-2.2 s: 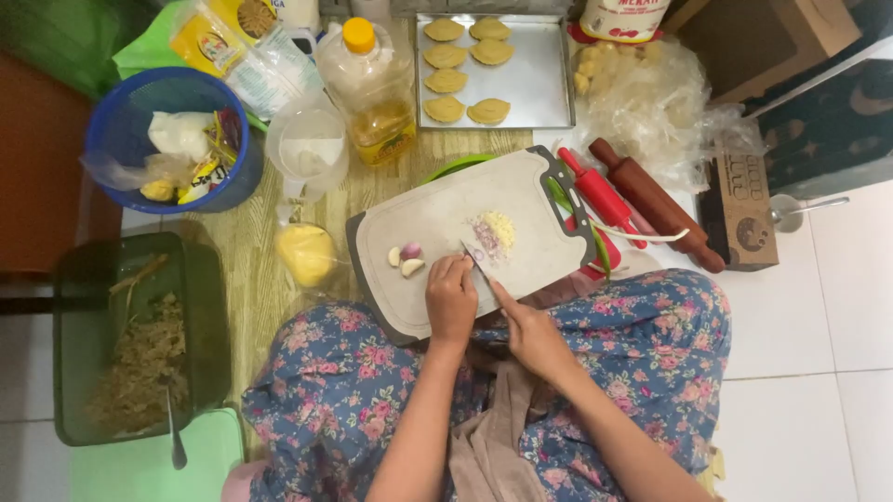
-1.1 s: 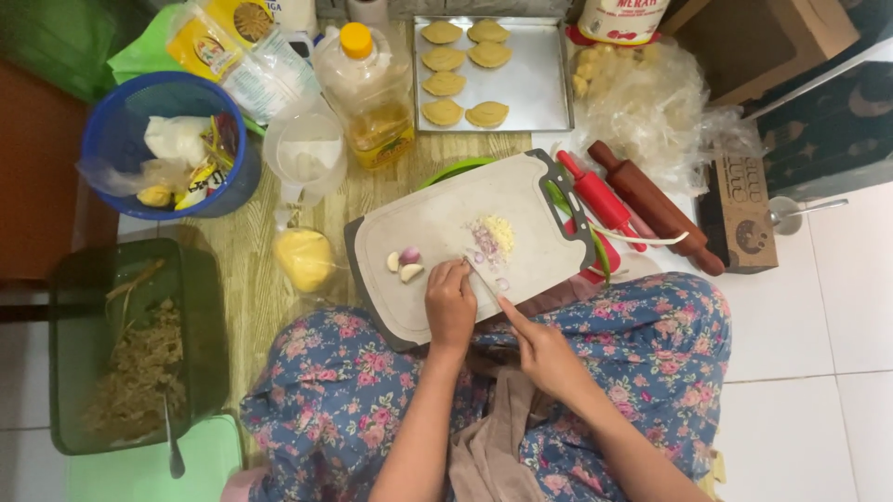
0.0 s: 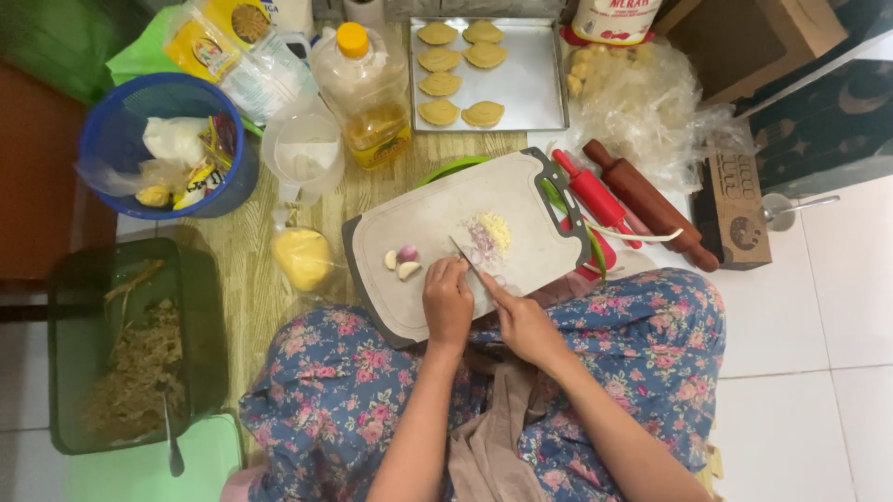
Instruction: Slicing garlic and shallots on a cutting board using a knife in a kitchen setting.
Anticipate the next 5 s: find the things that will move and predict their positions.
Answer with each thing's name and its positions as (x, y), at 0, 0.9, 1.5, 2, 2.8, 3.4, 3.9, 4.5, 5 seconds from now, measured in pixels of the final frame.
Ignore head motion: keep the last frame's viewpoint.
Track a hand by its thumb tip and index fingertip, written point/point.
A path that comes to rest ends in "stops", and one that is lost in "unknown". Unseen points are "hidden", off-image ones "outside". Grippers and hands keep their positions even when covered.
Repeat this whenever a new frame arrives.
small kitchen knife: (477, 272) (476, 275) (497, 305) (497, 304) (496, 290) (497, 295) (493, 300) (490, 299) (483, 288)
left hand: (461, 268)/(469, 270) (460, 267)/(469, 270) (456, 267)/(454, 256) (453, 268)/(457, 257) (467, 271)/(466, 255) (458, 279)/(469, 262) stops
right hand: (500, 305)/(480, 272) (501, 311)/(480, 277) (513, 313)/(499, 285) (514, 320)/(500, 288) (512, 321)/(498, 288) (509, 324)/(496, 291) (509, 330)/(495, 294) (510, 333)/(491, 298) (502, 324)/(485, 291)

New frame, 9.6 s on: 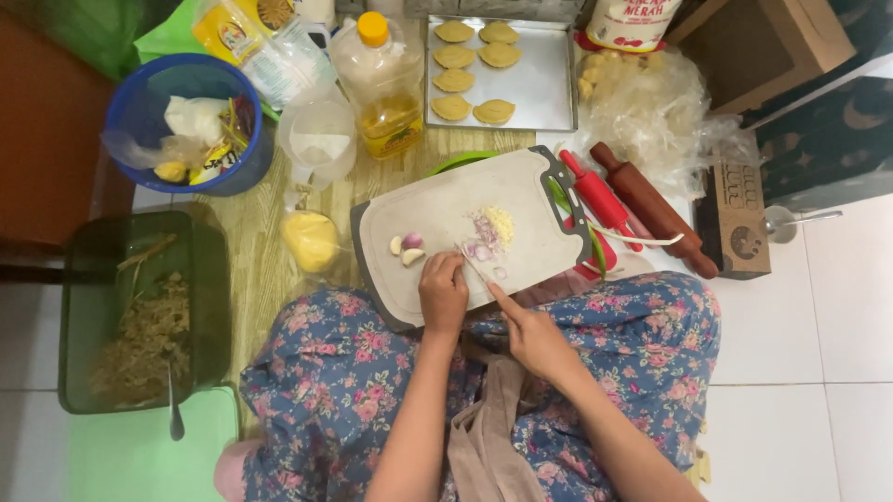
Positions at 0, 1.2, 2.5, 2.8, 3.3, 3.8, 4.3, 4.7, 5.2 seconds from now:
small kitchen knife: (486, 280) (473, 266) (487, 281) (490, 280) (487, 284) (486, 291) (489, 285) stops
left hand: (458, 264)/(467, 264) (459, 264)/(467, 264) (458, 262)/(464, 263) (458, 262)/(464, 262) (451, 258)/(455, 260) (457, 258)/(458, 257) (450, 259)/(457, 257) (444, 257)/(448, 249) (449, 258)/(456, 255)
right hand: (509, 319)/(487, 285) (496, 304)/(474, 270) (508, 315)/(487, 281) (512, 314)/(490, 278) (506, 311)/(490, 280) stops

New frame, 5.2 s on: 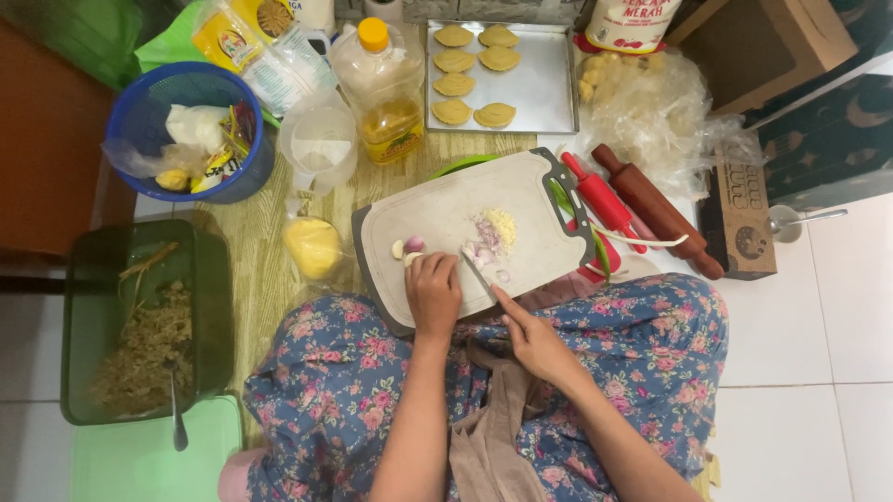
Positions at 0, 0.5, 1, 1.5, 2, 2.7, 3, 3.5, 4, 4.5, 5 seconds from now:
small kitchen knife: (491, 290) (492, 302) (489, 287) (490, 289) (490, 289) (490, 289) (489, 290) (482, 280) (477, 275) (491, 287) (485, 281)
left hand: (451, 263)/(458, 261) (453, 263)/(459, 256) (458, 272)/(462, 260) (445, 275)/(452, 263) (408, 257)/(401, 251) (459, 266)/(466, 264) stops

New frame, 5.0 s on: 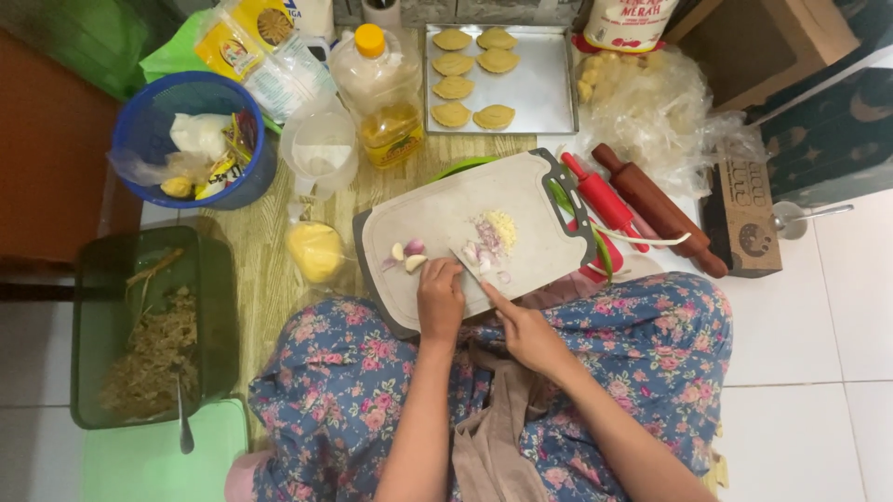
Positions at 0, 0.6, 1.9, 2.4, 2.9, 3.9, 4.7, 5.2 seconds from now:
small kitchen knife: (481, 283) (472, 275) (489, 297) (497, 287) (531, 289) (534, 289) (534, 299) (518, 300)
left hand: (454, 271)/(464, 273) (453, 270)/(461, 273) (455, 270)/(461, 275) (464, 285)/(484, 276) (453, 276)/(470, 253) (474, 273)/(481, 252) (489, 276)/(488, 240) (486, 269)/(480, 242)
right hand: (505, 318)/(482, 282) (495, 309)/(473, 275) (510, 322)/(487, 288) (521, 322)/(497, 295) (548, 326)/(531, 290) (543, 320)/(548, 295) (549, 326)/(540, 315) (530, 326)/(520, 315)

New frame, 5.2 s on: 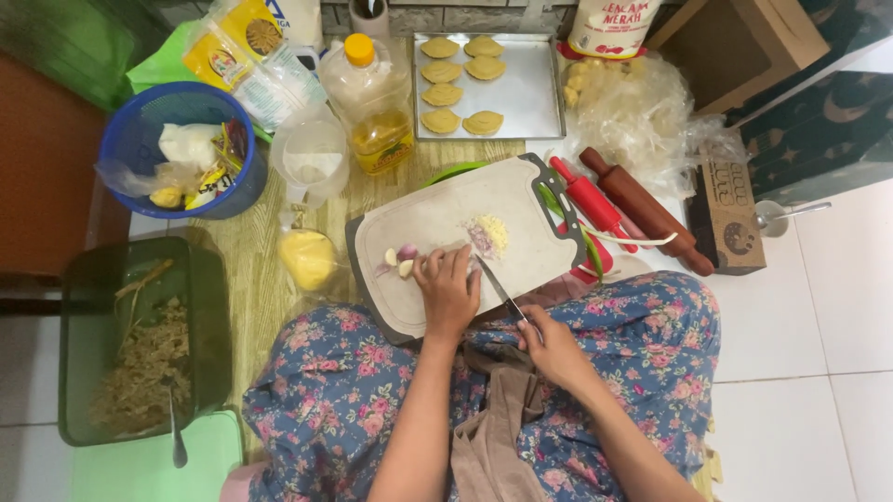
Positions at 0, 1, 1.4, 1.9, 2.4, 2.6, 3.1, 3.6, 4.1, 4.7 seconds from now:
small kitchen knife: (509, 300) (510, 302) (499, 291) (484, 276) (483, 282) (481, 272) (473, 268) (478, 276) (486, 282) (486, 283)
left hand: (478, 271)/(471, 244) (476, 269)/(472, 254) (468, 269)/(472, 263) (467, 272)/(471, 266) stops
right hand: (522, 326)/(512, 315) (519, 323)/(511, 311) (518, 324)/(502, 293) (509, 318)/(486, 279) (511, 328)/(488, 287) (506, 310)/(484, 273) (498, 305)/(475, 270) (505, 314)/(483, 280) stops

